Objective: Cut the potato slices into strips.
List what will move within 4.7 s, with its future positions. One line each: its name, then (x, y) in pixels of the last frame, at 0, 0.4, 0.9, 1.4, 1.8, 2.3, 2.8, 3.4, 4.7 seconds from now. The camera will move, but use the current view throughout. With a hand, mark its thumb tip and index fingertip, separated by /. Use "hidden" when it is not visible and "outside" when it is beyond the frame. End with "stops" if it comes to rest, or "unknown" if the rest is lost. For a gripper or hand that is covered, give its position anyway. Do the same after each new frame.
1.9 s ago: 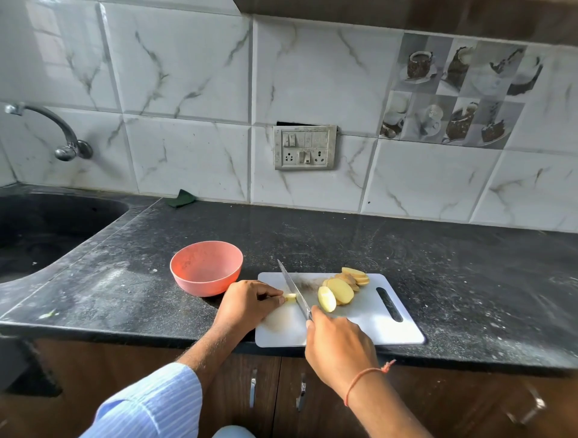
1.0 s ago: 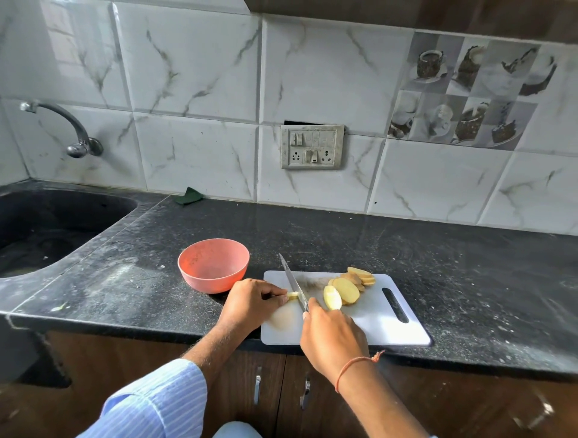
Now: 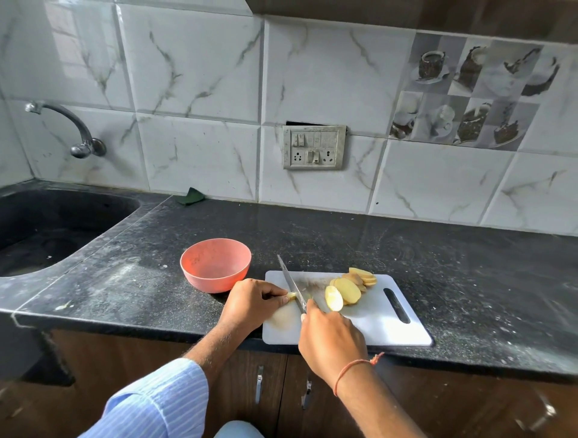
kitchen knife with black handle: (298, 297) (305, 295) (294, 294) (303, 297) (293, 297) (300, 302) (293, 299) (294, 305) (335, 285)
left hand: (291, 298)/(288, 296) (290, 299)/(286, 294) (287, 300)/(286, 296) (288, 299)/(286, 294) (285, 299)/(285, 295) (285, 299)/(284, 295) (283, 300)/(283, 296) (283, 298)/(282, 295) (290, 243)/(313, 262)
right hand: (308, 312)/(310, 301) (314, 311)/(313, 307) (304, 312)/(305, 296) (313, 313)/(313, 311) (303, 314)/(304, 301) (311, 319)/(312, 313) (304, 315)/(303, 311) (307, 322)/(307, 311) (357, 297)/(353, 324)

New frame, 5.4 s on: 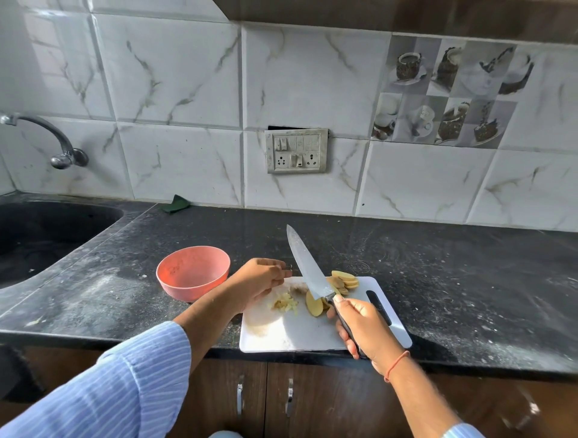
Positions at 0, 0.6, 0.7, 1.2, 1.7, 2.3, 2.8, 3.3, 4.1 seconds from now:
kitchen knife with black handle: (320, 284) (331, 279) (331, 279) (312, 287) (275, 322) (298, 311) (286, 312) (281, 305) (279, 308)
round potato slice: (314, 304) (314, 301) (312, 298) (271, 240) (269, 269) (269, 305) stops
left hand: (283, 269)/(287, 267) (323, 318)/(311, 289) (319, 312)/(309, 294) (275, 243)/(273, 235) (279, 279)/(268, 257) (272, 319)/(262, 293) stops
right hand: (337, 295)/(331, 319) (347, 292)/(337, 313) (347, 293)/(337, 313) (327, 298)/(324, 319) (285, 331)/(290, 344) (307, 323)/(313, 340) (296, 325)/(301, 339) (289, 317)/(289, 319) (289, 324)/(293, 310)

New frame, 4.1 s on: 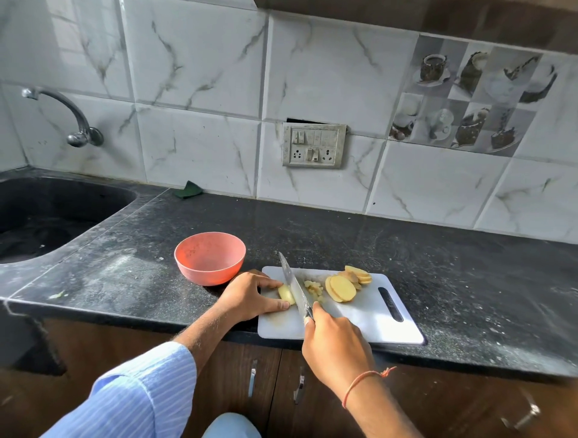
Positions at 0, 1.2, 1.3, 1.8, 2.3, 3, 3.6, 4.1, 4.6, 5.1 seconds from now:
kitchen knife with black handle: (300, 297) (301, 295) (296, 296) (290, 291) (290, 298) (300, 295) (289, 293) (290, 300) (297, 294) (288, 295)
left hand: (290, 305)/(281, 281) (276, 302)/(284, 292) (277, 302)/(283, 291) (276, 301)/(283, 291) (276, 302)/(283, 294) (277, 301)/(285, 291) (275, 301)/(282, 295) stops
right hand: (310, 313)/(312, 300) (309, 308)/(311, 301) (306, 309)/(309, 297) (300, 310)/(301, 301) (307, 322)/(303, 292) (310, 307)/(310, 307) (300, 306)/(301, 299) (314, 329)/(305, 297) (307, 306)/(308, 291) (300, 313)/(302, 291)

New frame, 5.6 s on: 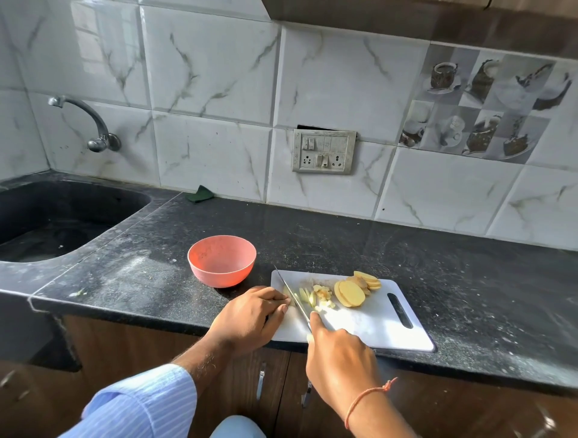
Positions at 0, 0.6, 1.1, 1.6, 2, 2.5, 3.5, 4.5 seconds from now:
kitchen knife with black handle: (299, 305) (306, 301) (296, 300) (305, 308) (319, 286) (330, 276) (336, 274) (336, 274)
round potato slice: (293, 297) (292, 296) (293, 297) (295, 297) (299, 294) (299, 294) (298, 294) (308, 292)
left hand: (282, 303)/(288, 302) (283, 303)/(290, 298) (282, 303)/(289, 300) (283, 303)/(291, 296) (283, 301)/(290, 295) (297, 256)/(299, 256) (286, 273)/(290, 281) (305, 289)/(293, 291)
right hand: (316, 335)/(312, 305) (317, 314)/(316, 313) (311, 326)/(314, 295) (317, 321)/(314, 331) (336, 297)/(331, 309) (346, 285)/(344, 316) stops

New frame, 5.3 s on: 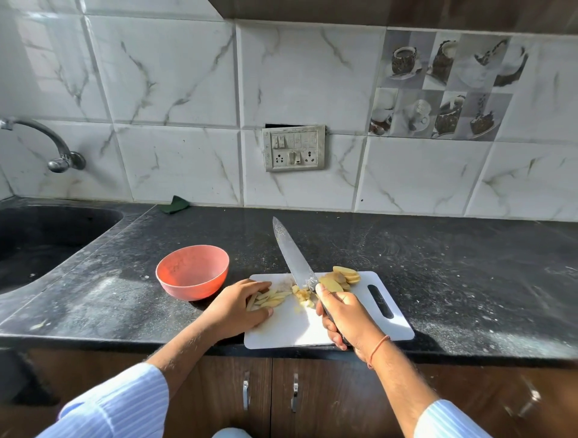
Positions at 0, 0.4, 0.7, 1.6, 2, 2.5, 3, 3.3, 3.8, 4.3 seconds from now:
kitchen knife with black handle: (305, 276) (302, 294) (296, 297) (296, 300) (308, 281) (315, 277) (316, 277) (315, 277) (311, 283) (294, 304)
left hand: (270, 310)/(270, 282) (263, 304)/(264, 278) (249, 308)/(260, 295) (263, 285)/(266, 270) (281, 307)/(275, 302) (279, 298)/(276, 296) (266, 286)/(270, 283) (271, 289)/(273, 285) (276, 303)/(273, 291) (260, 306)/(268, 292)
right hand: (317, 283)/(321, 312) (312, 307)/(326, 325) (307, 310)/(315, 321) (308, 310)/(317, 326) (320, 295)/(325, 312) (327, 292)/(321, 304) (328, 292)/(322, 305) (327, 291)/(322, 304) (322, 296)/(327, 314) (302, 319)/(306, 331)

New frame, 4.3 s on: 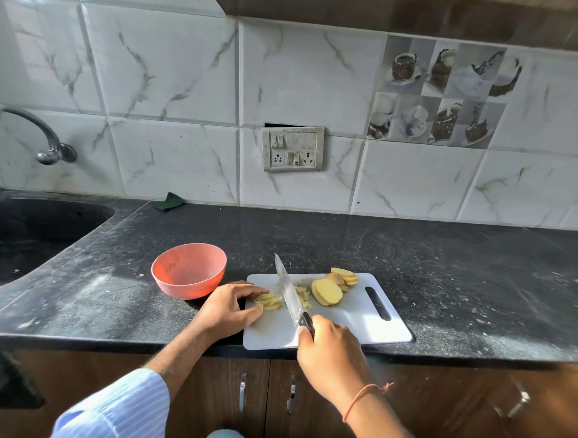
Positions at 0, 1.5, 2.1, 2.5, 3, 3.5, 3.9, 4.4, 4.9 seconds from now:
kitchen knife with black handle: (295, 305) (287, 304) (291, 300) (279, 301) (285, 302) (276, 299) (279, 306) (281, 300) (272, 298)
left hand: (259, 307)/(267, 293) (274, 303)/(273, 289) (271, 305)/(269, 293) stops
right hand: (304, 321)/(307, 333) (297, 318)/(299, 326) (300, 318)/(301, 319) (292, 323)/(293, 292) (300, 325)/(299, 294) (288, 322)/(289, 295) (297, 336)/(292, 301) (292, 319)/(294, 290) (284, 325)/(284, 294)

